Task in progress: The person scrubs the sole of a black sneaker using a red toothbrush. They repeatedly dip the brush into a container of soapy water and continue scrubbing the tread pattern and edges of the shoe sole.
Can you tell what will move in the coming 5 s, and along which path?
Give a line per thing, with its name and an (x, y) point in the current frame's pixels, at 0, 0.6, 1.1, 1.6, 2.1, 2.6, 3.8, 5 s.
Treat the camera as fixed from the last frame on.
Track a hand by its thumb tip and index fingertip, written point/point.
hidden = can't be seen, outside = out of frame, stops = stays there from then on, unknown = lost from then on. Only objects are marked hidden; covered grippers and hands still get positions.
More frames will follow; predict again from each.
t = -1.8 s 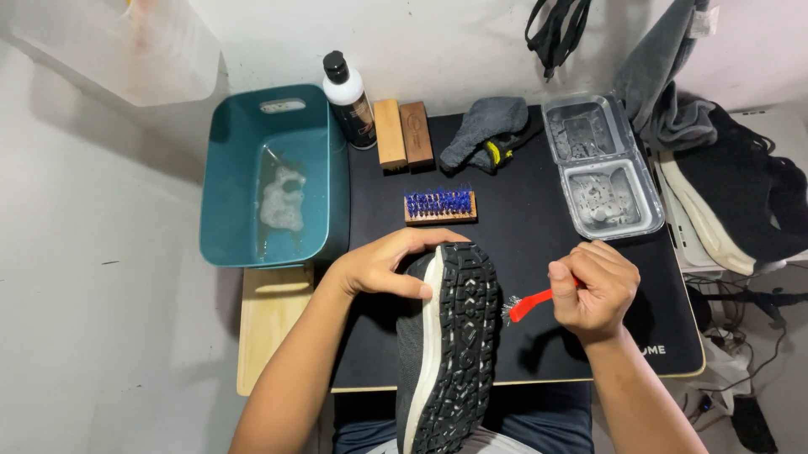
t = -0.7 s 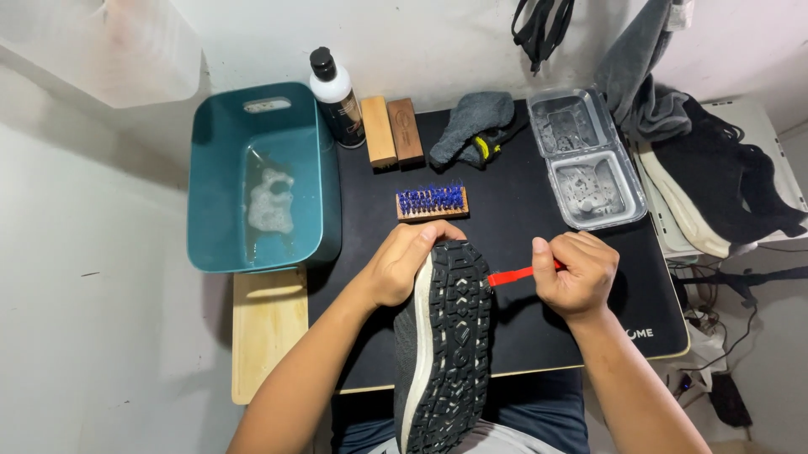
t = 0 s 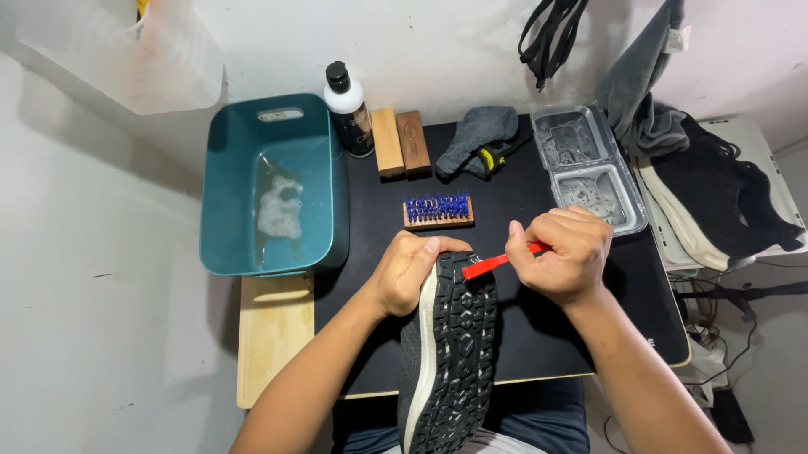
red toothbrush: (502, 260) (517, 247) (518, 244) (518, 251) (516, 253) (518, 254) (516, 248) (528, 253)
right hand: (514, 219)/(539, 255) (521, 207)/(545, 245) (530, 206)/(551, 244) (529, 211)/(550, 250) (526, 213)/(549, 252) (527, 215)/(550, 253) (525, 211)/(549, 249) (548, 212)/(574, 244)

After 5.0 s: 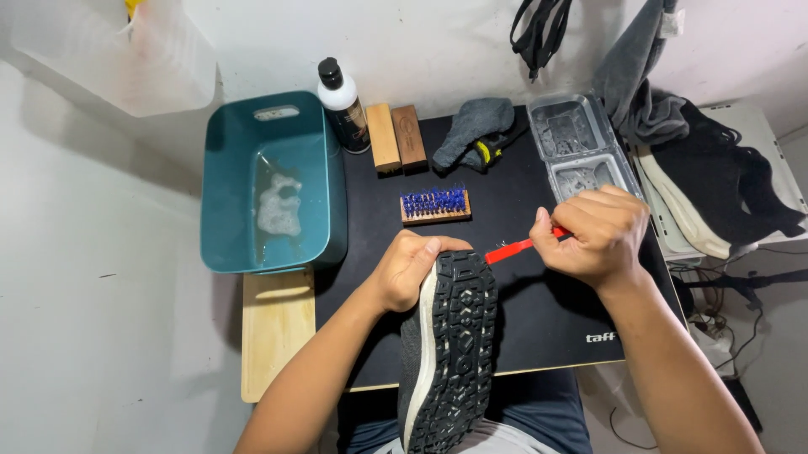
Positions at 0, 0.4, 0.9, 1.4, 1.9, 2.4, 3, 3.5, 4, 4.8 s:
red toothbrush: (524, 245) (504, 232) (497, 247) (489, 247) (498, 238) (497, 247) (518, 258) (498, 279) (517, 290) (514, 303)
right hand: (543, 204)/(569, 236) (523, 194)/(549, 226) (517, 207)/(540, 246) (499, 207)/(527, 238) (510, 198)/(539, 228) (512, 207)/(540, 243) (541, 223)/(561, 261) (522, 248)/(538, 284) (550, 270)/(553, 308) (547, 286)/(546, 325)

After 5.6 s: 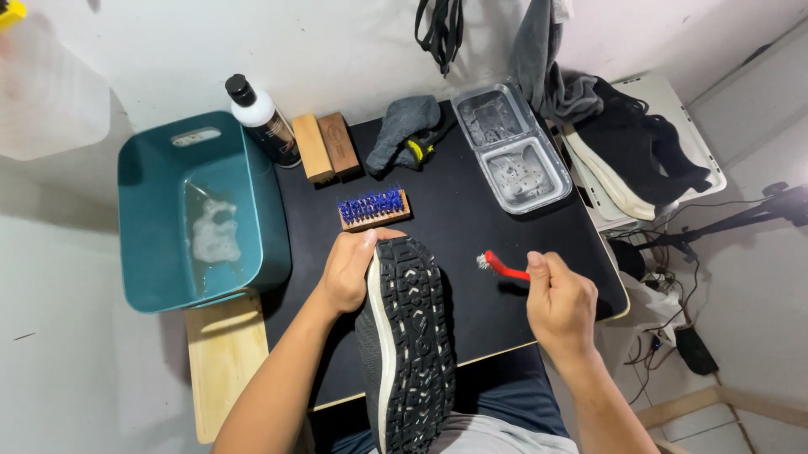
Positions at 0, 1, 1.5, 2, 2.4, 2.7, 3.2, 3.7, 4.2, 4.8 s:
black sneaker with white midsole: (408, 343) (412, 342) (410, 341) (408, 344) (404, 350) (398, 356) (402, 368) (412, 355) (389, 356) (407, 355)
red toothbrush: (514, 274) (484, 269) (489, 267) (489, 267) (489, 267) (489, 267) (489, 267) (489, 267) (489, 267) (506, 266)
left hand: (372, 228)/(418, 236) (375, 227)/(418, 236) (374, 226)/(418, 237) (373, 226)/(417, 236) (371, 230)/(415, 237) (365, 233)/(404, 243) (367, 256)/(387, 262) (378, 246)/(383, 269) (361, 234)/(402, 253) (376, 232)/(420, 239)
right hand: (537, 256)/(535, 283) (499, 276)/(505, 266) (525, 251)/(527, 250) (526, 245)/(529, 252) (528, 247)/(519, 252) (403, 230)/(399, 241) (188, 226)/(195, 227) (207, 207)/(168, 213) (475, 247)/(457, 250) (519, 282)/(519, 280)

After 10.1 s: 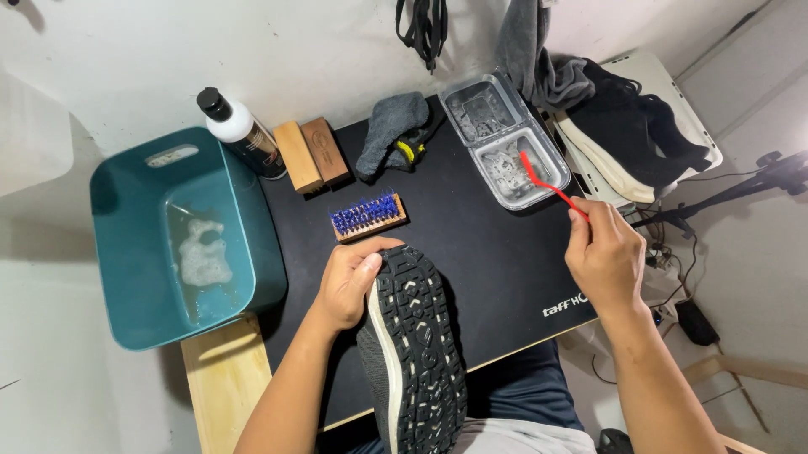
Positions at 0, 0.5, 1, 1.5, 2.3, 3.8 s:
black sneaker with white midsole: hidden hidden (410, 353) (399, 364) (391, 383) (392, 378)
red toothbrush: (561, 194) (555, 200) (564, 201) (550, 243) (431, 280) (399, 311)
right hand: (576, 208)/(576, 207) (571, 214)/(573, 215) (576, 218)/(577, 214) (568, 227)/(571, 257) (426, 229)/(460, 242) (398, 254)/(436, 269)

